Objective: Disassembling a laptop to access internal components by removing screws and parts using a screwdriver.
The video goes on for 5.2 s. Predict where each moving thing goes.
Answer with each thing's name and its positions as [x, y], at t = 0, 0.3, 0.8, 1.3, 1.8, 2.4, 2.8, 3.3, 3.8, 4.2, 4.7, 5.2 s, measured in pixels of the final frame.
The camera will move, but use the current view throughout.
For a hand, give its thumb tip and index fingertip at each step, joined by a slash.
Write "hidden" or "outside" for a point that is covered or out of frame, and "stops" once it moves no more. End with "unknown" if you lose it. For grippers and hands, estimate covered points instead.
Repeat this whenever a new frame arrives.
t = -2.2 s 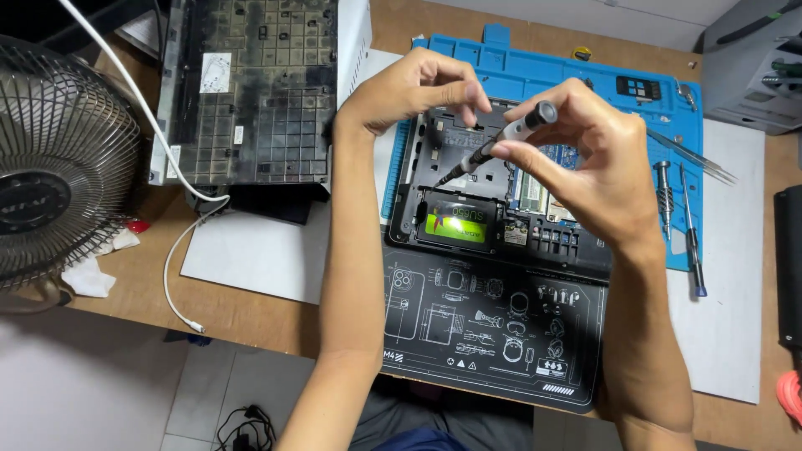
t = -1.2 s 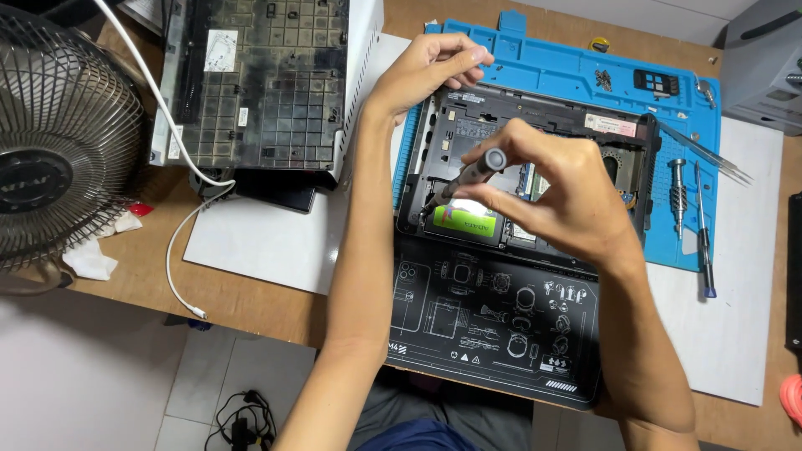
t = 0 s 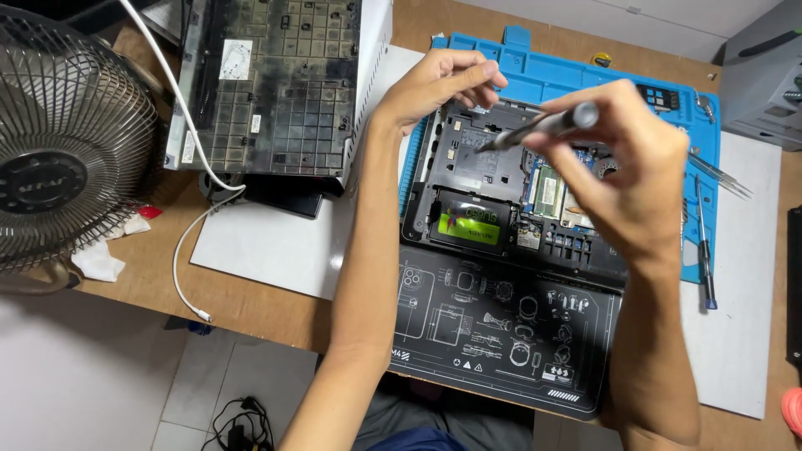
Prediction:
black and white precision screwdriver: [536, 130] [604, 93] [612, 93] [613, 92] [513, 131] [540, 112] [605, 93] [620, 87] [616, 90] [613, 94] stops
left hand: [497, 73]/[503, 89] [517, 114]/[528, 108] [526, 123]/[529, 122] [522, 128]/[527, 124] [512, 105]/[517, 107] [515, 100]/[521, 112] [510, 129]/[522, 121] [519, 121]/[510, 119] [518, 127]/[522, 125] [520, 131]/[519, 131] [518, 130]/[517, 131] [514, 135]/[515, 134]
right hand: [529, 135]/[549, 114] [604, 81]/[653, 69] [605, 80]/[652, 70] [610, 80]/[660, 72] [510, 137]/[528, 111] [534, 117]/[552, 97] [612, 85]/[648, 68] [628, 76]/[670, 60] [619, 84]/[661, 63] [616, 85]/[656, 69] [615, 84]/[658, 70] [613, 90]/[641, 68]

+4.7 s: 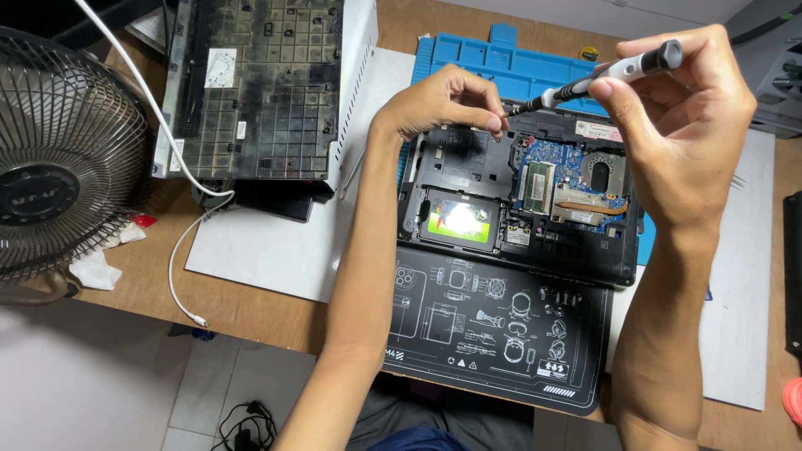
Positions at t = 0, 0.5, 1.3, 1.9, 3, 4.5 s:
black and white precision screwdriver: [590, 85] [587, 89] [584, 91] [535, 125] [435, 207] [414, 221]
left hand: [503, 127]/[502, 128] [500, 132]/[500, 131] [500, 134]/[502, 131] [484, 70]/[500, 66] stops
right hand: [594, 77]/[635, 62] [593, 83]/[619, 60] [586, 85]/[615, 63] [531, 130]/[551, 101] [432, 229]/[430, 205] [422, 233]/[407, 218]

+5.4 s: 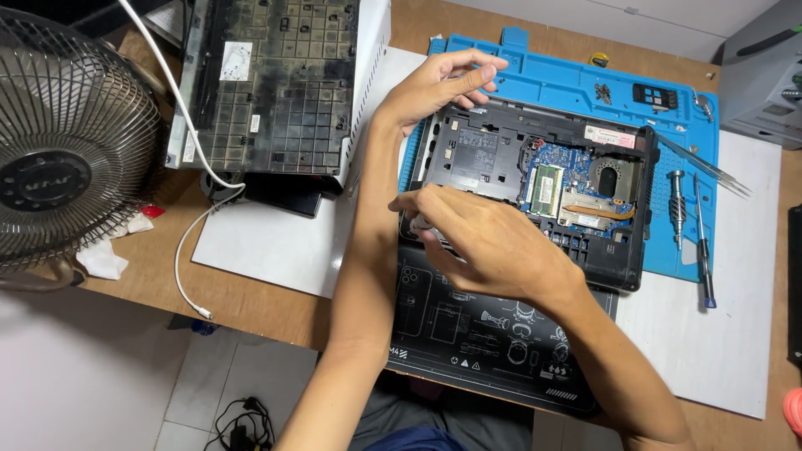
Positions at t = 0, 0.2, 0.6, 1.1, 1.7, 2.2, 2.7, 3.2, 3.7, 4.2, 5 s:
right hand: [435, 235]/[406, 214] [402, 241]/[410, 213] [407, 234]/[394, 208] [405, 247]/[403, 215] [425, 233]/[406, 216] [412, 233]/[406, 209] [406, 237]/[413, 211] [403, 244]/[404, 214] [409, 242]/[404, 210] [426, 236]/[397, 216] [408, 245]/[402, 207]

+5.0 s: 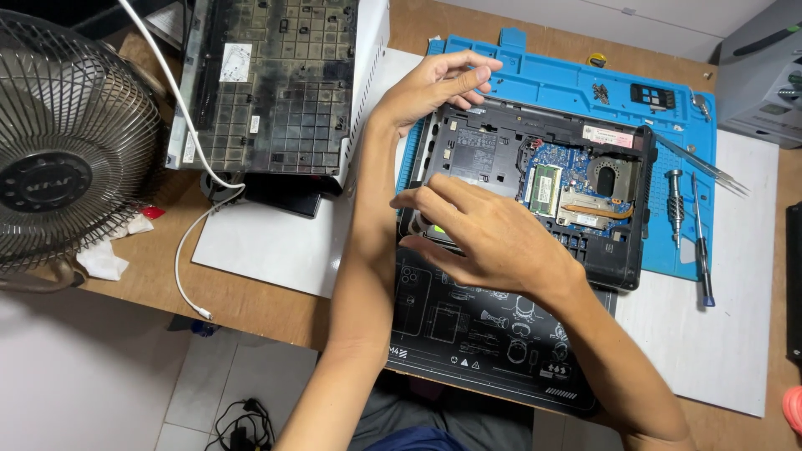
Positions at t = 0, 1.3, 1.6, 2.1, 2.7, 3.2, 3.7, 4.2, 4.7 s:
black and white precision screwdriver: [417, 222] [419, 221] [420, 220] [420, 223] [734, 67] [705, 72] [733, 89] stops
left hand: [488, 73]/[504, 69] [489, 74]/[504, 70] [490, 75]/[505, 70] [490, 74]/[505, 71] [477, 69]/[489, 64] [464, 63]/[476, 58] [495, 67]/[507, 64] stops
right hand: [407, 244]/[400, 207] [413, 243]/[422, 224] [423, 240]/[410, 218] [420, 243]/[419, 222] [726, 62]/[767, 42] [708, 60]/[735, 44] [727, 83]/[765, 70] [738, 84]/[760, 71] [714, 76]/[764, 78]

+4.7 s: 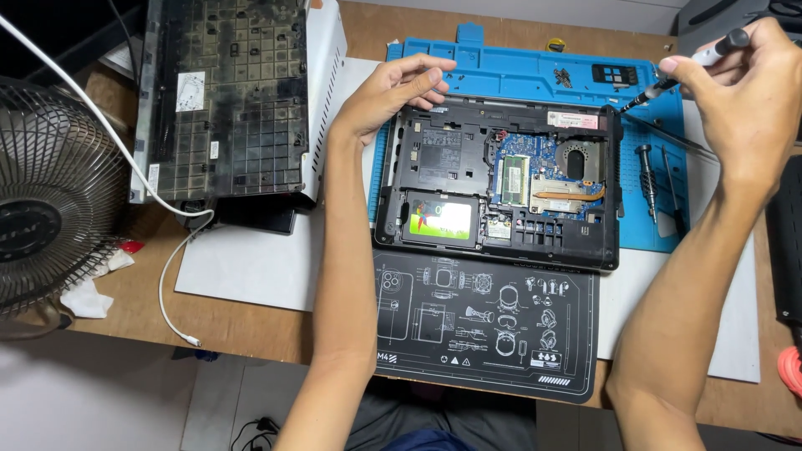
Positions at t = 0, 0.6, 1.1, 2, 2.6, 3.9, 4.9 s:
right hand: [663, 58]/[710, 55] [683, 60]/[699, 44] [689, 51]/[710, 35] [703, 42]/[725, 21] [698, 41]/[718, 27] [699, 41]/[724, 26] [713, 50]/[726, 26]

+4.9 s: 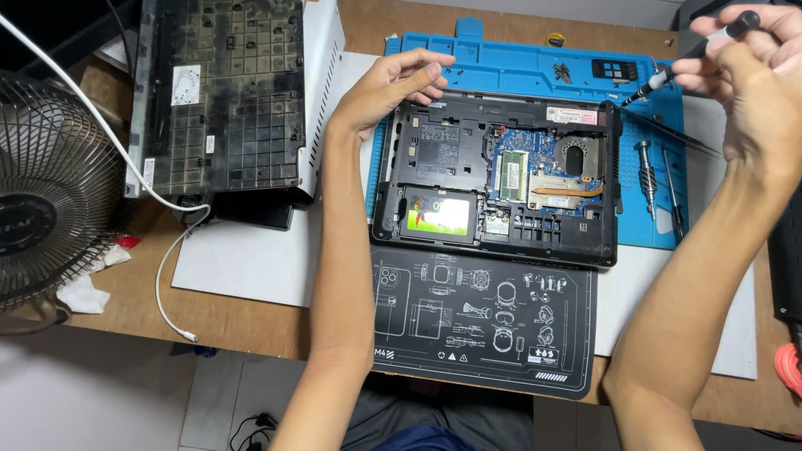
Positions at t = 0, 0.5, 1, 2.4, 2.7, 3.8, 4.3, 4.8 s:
right hand: [715, 44]/[729, 20] [706, 34]/[725, 20] [703, 33]/[728, 19] [716, 36]/[735, 15] [703, 33]/[736, 12] [705, 33]/[721, 18] [708, 32]/[726, 15] [717, 39]/[725, 16]

